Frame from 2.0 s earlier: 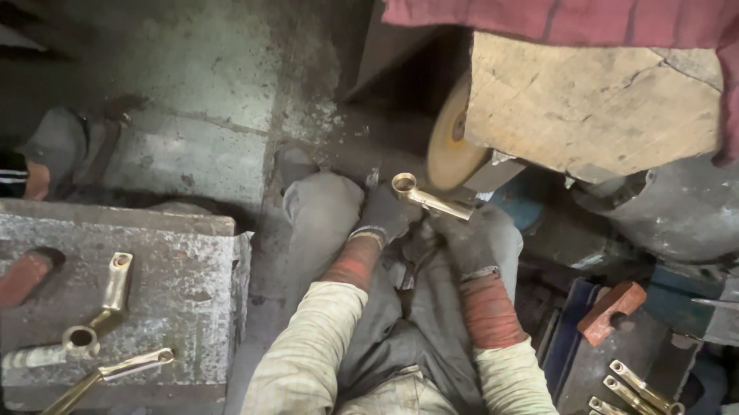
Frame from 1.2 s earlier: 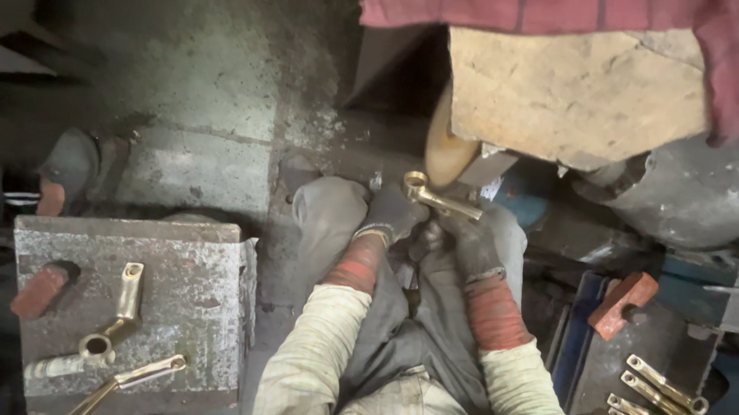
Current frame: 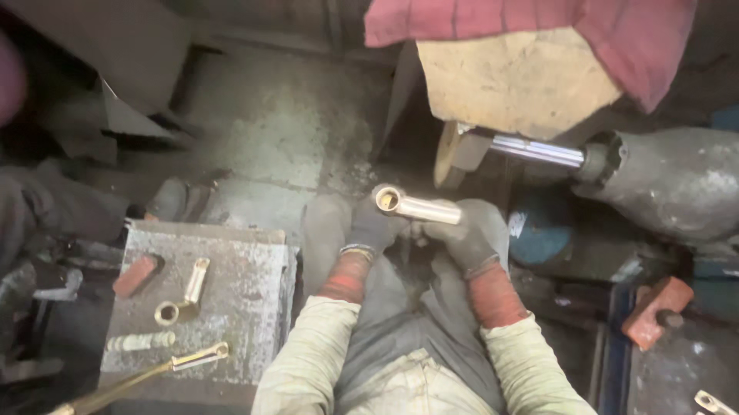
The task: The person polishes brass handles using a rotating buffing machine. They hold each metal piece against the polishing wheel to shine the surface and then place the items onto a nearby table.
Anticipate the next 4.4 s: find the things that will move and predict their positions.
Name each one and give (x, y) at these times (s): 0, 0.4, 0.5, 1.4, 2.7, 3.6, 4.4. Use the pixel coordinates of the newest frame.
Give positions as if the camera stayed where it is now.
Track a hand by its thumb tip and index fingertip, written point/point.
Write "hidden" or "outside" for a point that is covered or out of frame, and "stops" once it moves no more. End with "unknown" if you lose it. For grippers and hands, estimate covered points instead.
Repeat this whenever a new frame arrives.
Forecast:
angled brass handle with ring socket: (417, 207) (451, 250) (451, 251) (410, 204) (400, 197) (447, 195) (468, 273)
left hand: (406, 219)/(400, 195) (429, 247)/(430, 226) (430, 250)/(431, 227) (396, 217)/(387, 207) (401, 216)/(388, 207) (441, 223)/(430, 202) (372, 273)/(384, 257)
right hand: (426, 224)/(414, 211) (458, 262)/(459, 233) (459, 264)/(460, 233) (420, 207)/(409, 203) (413, 202)/(403, 201) (464, 208)/(452, 200) (453, 320)/(464, 275)

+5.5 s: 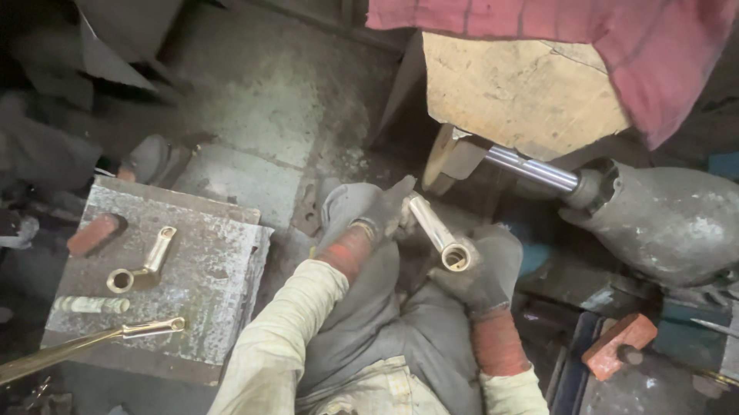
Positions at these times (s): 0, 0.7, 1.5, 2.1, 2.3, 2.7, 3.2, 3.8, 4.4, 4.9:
angled brass handle with ring socket: (436, 231) (440, 222) (446, 222) (428, 210) (429, 213) (423, 250) (424, 251) (425, 244) (440, 233) (436, 229)
left hand: (410, 177)/(416, 210) (407, 183)/(424, 205) (412, 180)/(438, 193) (395, 168)/(419, 190) (382, 161)/(415, 189) (374, 180)/(404, 205) (384, 179)/(410, 208) (394, 176)/(413, 205) (405, 182)/(430, 203) (405, 188)/(430, 203)
right hand: (431, 272)/(449, 243) (431, 252)/(440, 219) (429, 245)/(438, 228) (416, 231)/(423, 210) (422, 259)/(426, 234) (422, 284)/(431, 252) (422, 274)/(437, 250) (429, 262)/(438, 248) (425, 267)/(440, 246) (418, 246)/(429, 225)

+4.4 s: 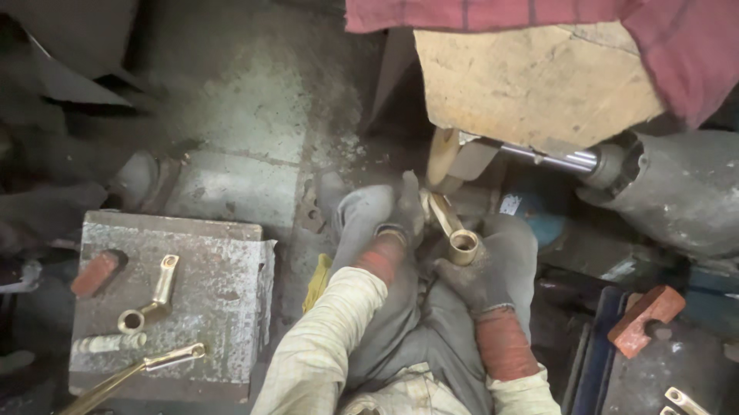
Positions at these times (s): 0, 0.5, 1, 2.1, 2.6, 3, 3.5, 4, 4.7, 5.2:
angled brass handle with ring socket: (450, 224) (446, 218) (435, 210) (433, 191) (427, 192) (440, 192) (428, 191) (436, 193) (423, 188) (424, 188)
left hand: (408, 171)/(437, 190) (408, 175)/(436, 189) (377, 161)/(409, 185) (406, 163)/(413, 182) (394, 163)/(404, 179) (408, 162)/(417, 179) (396, 163)/(407, 181) (401, 166)/(412, 183) (382, 161)/(396, 172) (388, 158)/(401, 171)
right hand: (437, 263)/(452, 239) (429, 242)/(438, 218) (432, 255)/(443, 227) (426, 208)/(429, 191) (428, 211)/(432, 200) (442, 211)/(442, 193) (430, 203)/(438, 195) (438, 203)/(438, 194) (430, 202)/(434, 189) (430, 200)/(432, 189)

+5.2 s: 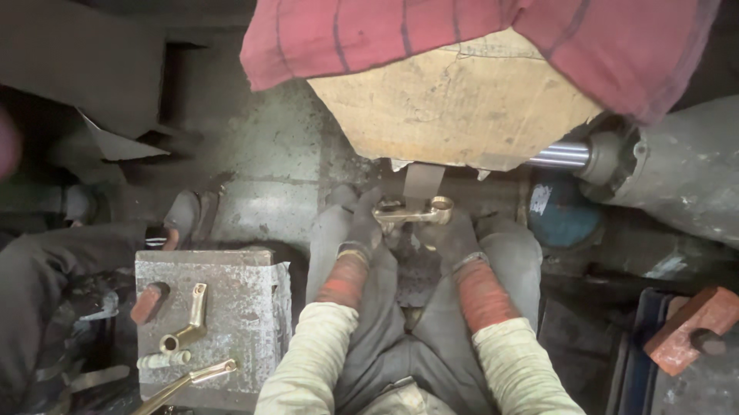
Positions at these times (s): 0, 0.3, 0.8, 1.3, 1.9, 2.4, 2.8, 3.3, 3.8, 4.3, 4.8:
angled brass handle with ring socket: (413, 214) (407, 215) (415, 214) (441, 232) (407, 337) (411, 338) (418, 318) (414, 235) (410, 225) (413, 218) (414, 220)
left hand: (374, 187)/(390, 197) (370, 189)/(386, 197) (377, 193)/(389, 196) (393, 194)/(417, 231) (403, 238)/(420, 271) (421, 233)/(449, 266) (410, 259)/(421, 257) (377, 207)/(388, 215) (376, 199)/(386, 201) (380, 201)/(391, 196) (383, 200)/(394, 200)
right hand: (418, 228)/(421, 215) (412, 227)/(415, 220) (419, 227)/(421, 210) (442, 258)/(442, 244) (381, 381)/(398, 360) (382, 375)/(402, 359) (402, 362)/(425, 327) (421, 264)/(419, 236) (411, 246)/(415, 228) (412, 236)/(414, 228) (417, 234)/(417, 226)

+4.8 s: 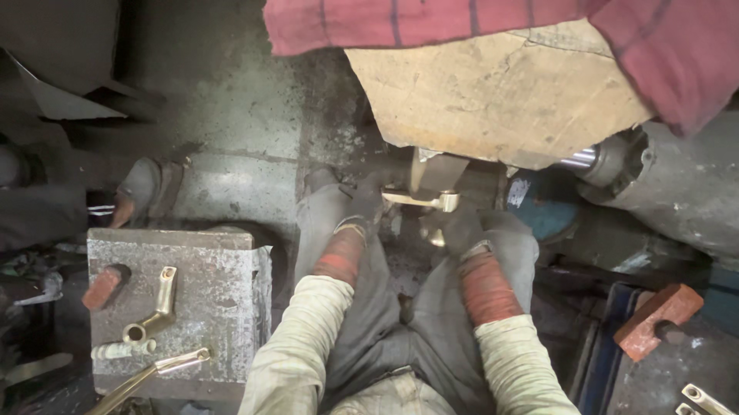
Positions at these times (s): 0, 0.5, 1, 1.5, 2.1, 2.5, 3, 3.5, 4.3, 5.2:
angled brass handle with ring socket: (420, 202) (450, 219) (442, 242) (439, 210) (446, 215) (438, 207) (438, 212) (448, 249) (421, 257) (422, 235)
left hand: (386, 180)/(396, 181) (411, 179)/(423, 213) (395, 194)/(417, 220) (398, 173)/(409, 192) (407, 174)/(423, 190) (399, 175)/(414, 186) (393, 179)/(413, 195) (397, 178)/(425, 208) (390, 184)/(406, 218) (396, 184)/(421, 187)
right hand: (428, 215)/(427, 207) (455, 239)/(452, 231) (445, 269)/(459, 240) (444, 234)/(447, 216) (452, 231)/(460, 214) (445, 226)/(448, 209) (444, 229)/(450, 218) (458, 309)/(448, 274) (404, 323)/(405, 298) (398, 276)/(400, 258)

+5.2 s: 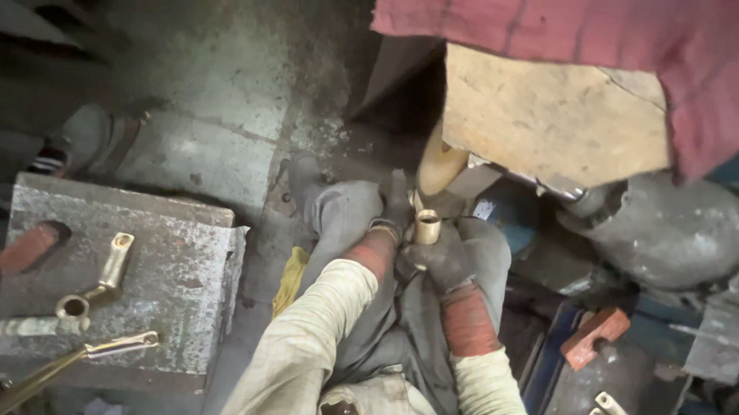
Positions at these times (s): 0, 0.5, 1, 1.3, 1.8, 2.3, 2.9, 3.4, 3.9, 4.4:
angled brass handle with ring socket: (424, 220) (439, 225) (436, 222) (440, 217) (433, 200) (431, 320) (430, 321) (436, 330) (432, 256) (431, 224)
left hand: (396, 172)/(418, 179) (407, 171)/(429, 188) (405, 171)/(417, 194) (408, 171)/(429, 186) (387, 146)/(411, 172) (389, 257)/(398, 243) (447, 326)/(448, 297) (470, 323)/(462, 296) (402, 179)/(420, 215) (404, 165)/(421, 198)
right hand: (408, 252)/(410, 235) (420, 256)/(428, 219) (419, 236)/(420, 223) (427, 228)/(428, 209) (417, 247)/(414, 217) (393, 346)/(395, 302) (414, 333)/(410, 288) (409, 366)/(420, 318) (419, 318)/(417, 284) (412, 255)/(413, 228)

